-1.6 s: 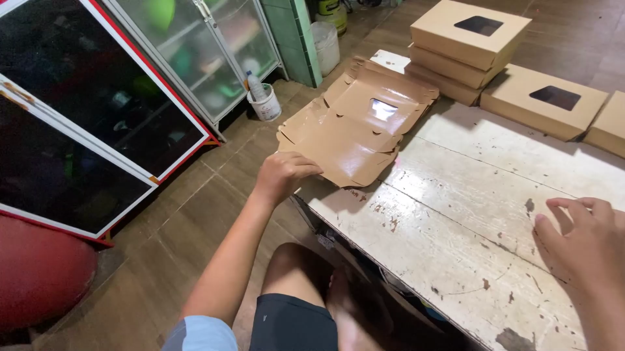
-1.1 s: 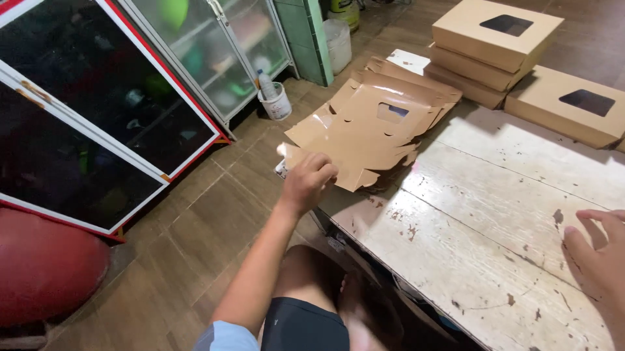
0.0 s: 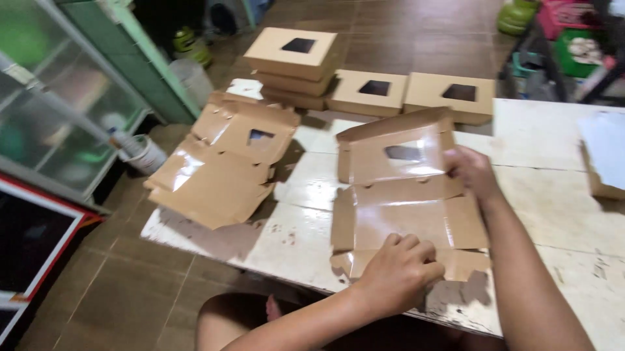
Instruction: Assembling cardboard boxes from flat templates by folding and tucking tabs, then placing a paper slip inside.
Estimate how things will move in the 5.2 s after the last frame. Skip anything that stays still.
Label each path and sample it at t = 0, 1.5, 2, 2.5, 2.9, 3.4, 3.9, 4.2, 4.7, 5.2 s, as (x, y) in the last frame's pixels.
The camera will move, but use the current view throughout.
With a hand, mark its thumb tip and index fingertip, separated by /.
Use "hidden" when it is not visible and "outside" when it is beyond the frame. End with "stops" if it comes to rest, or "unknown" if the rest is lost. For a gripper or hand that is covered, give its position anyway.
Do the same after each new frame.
brown cardboard box template with window: (402, 195) (381, 198) (381, 198) (381, 199) (382, 199) (382, 199) (379, 201) (380, 202) (388, 211) (399, 214)
left hand: (434, 276)/(431, 274) (413, 185)/(415, 166) (414, 184)/(418, 167) (403, 194)/(412, 170) (402, 191)/(405, 154) (389, 174)/(402, 155) (388, 175)/(406, 149) (388, 178)/(410, 150) (403, 183)/(421, 155) (409, 188)/(411, 165)
right hand: (450, 155)/(449, 163) (459, 155)/(459, 140) (442, 181)/(443, 177) (460, 179)/(452, 158) (464, 180)/(451, 159) (441, 178)/(444, 173) (425, 192)/(430, 193) (424, 189)/(427, 180) (450, 178)/(445, 164) (448, 187)/(439, 166)

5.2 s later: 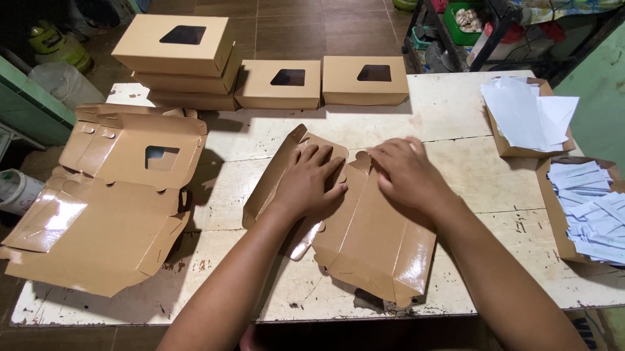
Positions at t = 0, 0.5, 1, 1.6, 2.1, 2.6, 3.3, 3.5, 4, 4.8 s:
brown cardboard box template with window: (340, 214) (342, 214) (343, 215) (350, 219) (352, 220) (351, 221) (348, 219) (347, 219) (347, 221) (351, 212)
left hand: (345, 186)/(342, 160) (333, 182)/(341, 158) (335, 188)/(341, 147) (344, 195)/(348, 138) (353, 195)/(321, 122) (350, 193)/(328, 130) (312, 172)/(316, 122) (311, 161)/(311, 147) (310, 161)/(302, 147) (311, 163)/(313, 131)
right hand: (381, 177)/(370, 156) (356, 192)/(356, 186) (374, 162)/(365, 153) (380, 181)/(368, 166) (376, 199)/(362, 173) (365, 196)/(356, 167) (365, 193)/(360, 163) (367, 193)/(360, 165) (366, 193)/(362, 165) (363, 200)/(355, 176)

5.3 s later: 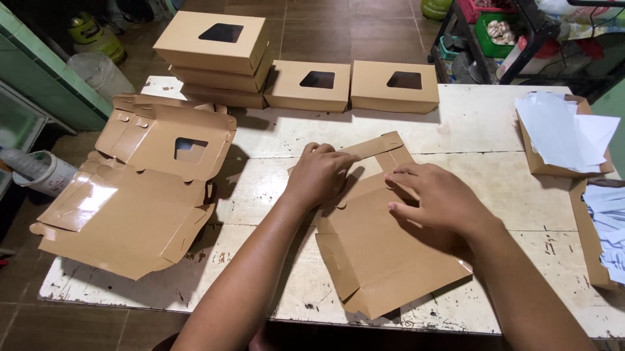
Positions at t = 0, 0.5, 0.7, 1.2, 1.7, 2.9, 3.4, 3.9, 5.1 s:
brown cardboard box template with window: (377, 219) (373, 222) (371, 222) (366, 242) (371, 232) (370, 229) (370, 223) (371, 224) (381, 215)
left hand: (344, 172)/(361, 160) (334, 164)/(321, 148) (339, 164)/(331, 141) (355, 178)/(355, 150) (345, 164)/(342, 125) (330, 158)/(325, 147) (336, 152)/(338, 136) (352, 171)/(357, 167) (340, 174)/(352, 159)
right hand: (393, 208)/(387, 183) (409, 181)/(403, 155) (410, 178)/(411, 145) (393, 173)/(397, 167) (380, 187)/(381, 165) (377, 186)/(380, 160) (372, 196)/(383, 153) (371, 196)/(383, 154) (388, 189)/(400, 167)

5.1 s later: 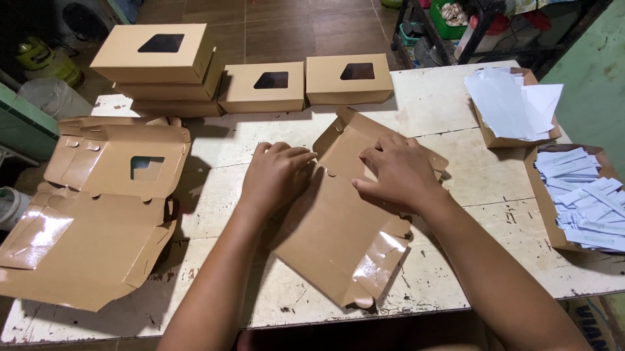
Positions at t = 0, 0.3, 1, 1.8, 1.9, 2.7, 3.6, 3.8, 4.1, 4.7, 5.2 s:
brown cardboard box template with window: (350, 207) (346, 212) (348, 209) (349, 203) (350, 202) (355, 192) (355, 191) (356, 190) (358, 188) (363, 185) (365, 185)
left hand: (304, 172)/(314, 156) (320, 174)/(329, 163) (329, 194)/(338, 189) (319, 171)/(320, 155) (319, 172)/(322, 155) (320, 183)/(323, 175) (290, 156)/(291, 137) (290, 157)/(282, 133) (290, 159)/(282, 123) (299, 161)/(289, 137) (288, 154)/(285, 123)
right hand: (353, 181)/(363, 157) (349, 187)/(366, 170) (350, 179)/(362, 155) (353, 180)/(349, 158) (345, 193)/(334, 168) (343, 191)/(340, 164) (346, 190)/(342, 164) (346, 190)/(342, 164) (348, 188)/(346, 163) (352, 184)/(352, 159) (354, 183)/(358, 161)

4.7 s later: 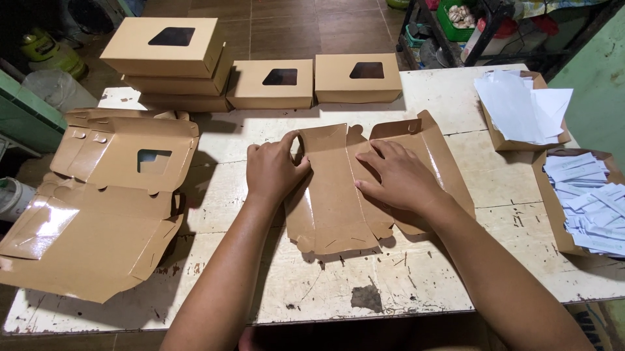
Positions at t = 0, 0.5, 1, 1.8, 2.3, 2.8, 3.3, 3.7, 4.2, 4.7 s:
brown cardboard box template with window: (369, 185) (371, 185) (377, 185) (392, 173) (403, 175) (366, 192) (361, 199) (355, 195) (357, 193) (338, 207)
left hand: (305, 159)/(296, 134) (295, 152)/(292, 120) (302, 137)/(283, 111) (330, 175)/(331, 122) (364, 229)/(382, 183) (303, 161)/(305, 118) (349, 199)/(346, 164) (346, 195)/(344, 161) stops
right hand: (358, 183)/(358, 158) (360, 183)/(364, 161) (361, 184)/(363, 160) (377, 174)/(369, 157) (364, 187)/(360, 162) (353, 208)/(353, 165) (372, 164)/(376, 144) (404, 136)/(410, 122) (419, 127)/(413, 119) (393, 163)/(355, 165)

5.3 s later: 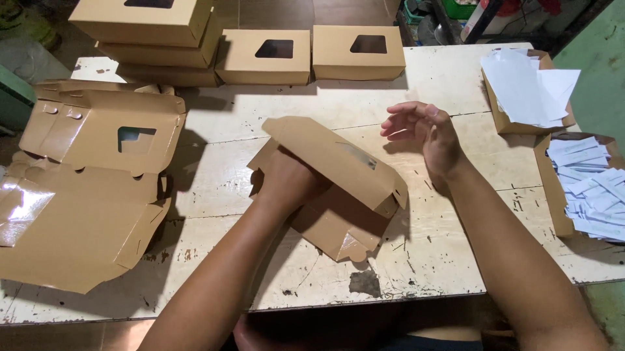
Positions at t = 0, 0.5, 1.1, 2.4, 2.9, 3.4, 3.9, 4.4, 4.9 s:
brown cardboard box template with window: (332, 187) (337, 179) (314, 205) (305, 187) (316, 179) (316, 186) (319, 187) stops
left hand: (332, 181)/(327, 170) (340, 207)/(328, 159) (353, 217)/(364, 187) (348, 131)/(343, 124) (350, 137)/(348, 131) (364, 150)/(362, 143) (369, 158)/(367, 161) (371, 159)/(371, 159) (375, 160)/(372, 160)
right hand: (432, 104)/(387, 109) (422, 113)/(386, 108) (414, 100)/(400, 97) (383, 135)/(385, 138) (405, 116)/(392, 112) (400, 135)/(388, 135) (393, 154)/(378, 140) (399, 149)/(388, 144) (399, 153)/(393, 143)

